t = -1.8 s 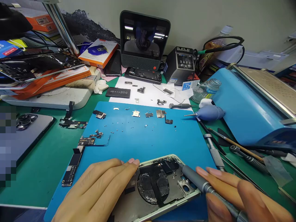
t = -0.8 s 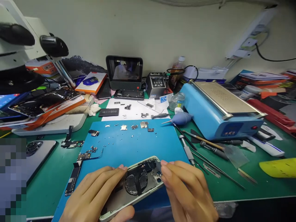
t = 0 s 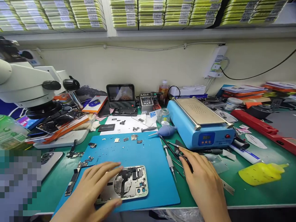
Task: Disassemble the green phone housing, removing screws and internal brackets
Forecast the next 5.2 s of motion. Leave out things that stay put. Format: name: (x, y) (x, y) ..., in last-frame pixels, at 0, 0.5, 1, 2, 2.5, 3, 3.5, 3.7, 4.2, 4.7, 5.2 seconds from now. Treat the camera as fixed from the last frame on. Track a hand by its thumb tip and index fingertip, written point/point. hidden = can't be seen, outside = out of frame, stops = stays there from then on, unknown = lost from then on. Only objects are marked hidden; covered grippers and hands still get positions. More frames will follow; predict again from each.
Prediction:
metal tweezers: hidden hidden hidden (198, 175) (172, 166) (168, 160) (167, 166) (167, 165) (167, 165) (167, 162) (165, 164)
small metal bracket: hidden hidden (138, 150) (134, 167) (134, 166) (135, 164) (136, 167) (138, 167) (139, 169) (137, 167) (135, 171)
left hand: (117, 187)/(122, 167) (139, 143)/(141, 145) (137, 145)/(138, 149) (133, 161)/(135, 160) (132, 159)/(135, 160) (132, 162)/(136, 160) (134, 166)/(139, 162) (134, 167)/(140, 163) (134, 171)/(141, 165) (136, 170)/(140, 160) (136, 172)/(138, 171)
right hand: (182, 156)/(179, 149) (183, 158)/(180, 151) (184, 159)/(181, 151) (189, 168)/(192, 164) (170, 160)/(169, 144) (166, 162)/(152, 163) (159, 168)/(146, 168) (158, 168)/(144, 167) (157, 167)/(145, 167) (158, 163)/(147, 167) (157, 167)/(145, 169)

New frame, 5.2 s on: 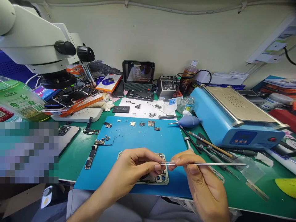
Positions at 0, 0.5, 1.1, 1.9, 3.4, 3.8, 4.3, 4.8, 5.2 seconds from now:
metal tweezers: (204, 164) (206, 166) (205, 156) (193, 154) (202, 153) (221, 156) (234, 165) (228, 169) (224, 173)
small metal bracket: (162, 163) (163, 164) (165, 158) (161, 156) hidden hidden hidden hidden hidden
left hand: (164, 164)/(165, 164) (162, 165)/(163, 161) (149, 158)/(155, 150) (154, 166)/(161, 160) (154, 166)/(162, 159) (155, 165)/(162, 158) (123, 155)/(130, 158) (125, 147)/(127, 148) (123, 145)/(127, 148)
right hand: (190, 164)/(176, 164) (190, 166)/(175, 166) (188, 157)/(176, 159) (176, 156)/(168, 158) (184, 156)/(174, 154) (210, 151)/(202, 143) (235, 160)/(218, 149) (197, 153)/(194, 149) (186, 140)/(191, 141)

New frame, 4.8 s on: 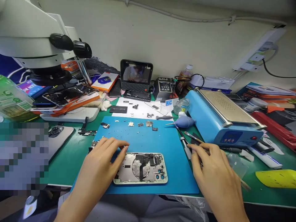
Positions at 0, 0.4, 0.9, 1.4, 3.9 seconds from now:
metal tweezers: (221, 166) (217, 169) (212, 173) stops
silver screwdriver: (187, 149) (191, 141) (158, 138) (174, 141) (178, 146)
dark gray smartphone: (55, 139) (55, 139) (55, 139) (55, 139) (79, 178)
left hand: (125, 148)/(127, 148) (122, 146)/(126, 148) (123, 145)/(126, 150) (124, 148)/(130, 150) (56, 194)/(57, 163)
right hand: (193, 152)/(190, 148) (184, 140)/(187, 141) (157, 135)/(157, 126) (177, 133)/(180, 123) (176, 143)/(182, 127)

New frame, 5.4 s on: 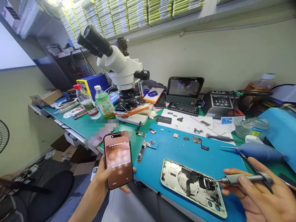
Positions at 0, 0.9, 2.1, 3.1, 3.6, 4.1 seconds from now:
dark gray smartphone: (119, 160) (114, 166) (113, 164) (111, 157) (113, 150) (116, 142)
left hand: (118, 163)/(110, 142) (121, 165)/(116, 161) (111, 155)/(114, 150) (108, 150)/(113, 143) (109, 143)/(114, 138) (120, 147)/(110, 132)
right hand: (232, 177)/(246, 156) (229, 175)/(245, 156) (238, 174)/(247, 158) (234, 172)/(247, 158) (238, 172)/(248, 159) (239, 173)/(249, 159)

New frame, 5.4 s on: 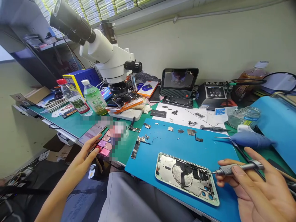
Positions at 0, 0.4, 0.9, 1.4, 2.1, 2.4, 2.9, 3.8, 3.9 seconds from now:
dark gray smartphone: (108, 141) (108, 141) (109, 142) (111, 139) (114, 131) (116, 129) (116, 128) (109, 139) (109, 139)
left hand: (98, 146)/(99, 134) (99, 146)/(100, 135) (100, 143)/(108, 138) (113, 145)/(104, 128) (118, 134)/(107, 121) (120, 130)/(110, 119) (120, 130)/(108, 118) (106, 121)/(109, 121) (106, 120)/(108, 121)
right hand: (227, 166)/(243, 147) (224, 165)/(241, 145) (226, 167)/(244, 146) (229, 166)/(245, 146) (230, 166)/(245, 147) (234, 164)/(244, 148) (232, 165)/(245, 147) (229, 167)/(245, 146) (231, 168)/(246, 147)

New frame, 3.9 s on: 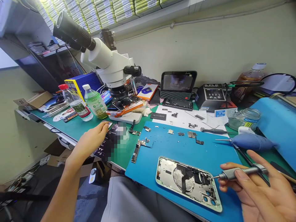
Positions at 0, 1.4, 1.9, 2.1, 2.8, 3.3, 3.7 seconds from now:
silver screwdriver: (240, 172) (240, 175) (240, 176) (239, 177) (236, 177) (233, 177) (232, 177)
dark gray smartphone: (109, 143) (116, 135) (127, 138) stops
left hand: (106, 124)/(108, 125) (119, 136)/(112, 124) (134, 144)/(134, 135) (197, 186)/(201, 172) (207, 187)/(217, 186) (204, 188)/(216, 190) (202, 188)/(215, 189)
right hand: (232, 172)/(247, 150) (242, 169)/(246, 153) (246, 170)/(248, 154) (249, 172)/(248, 154) (245, 174)/(243, 155) (241, 174)/(238, 154) (239, 173)/(239, 154)

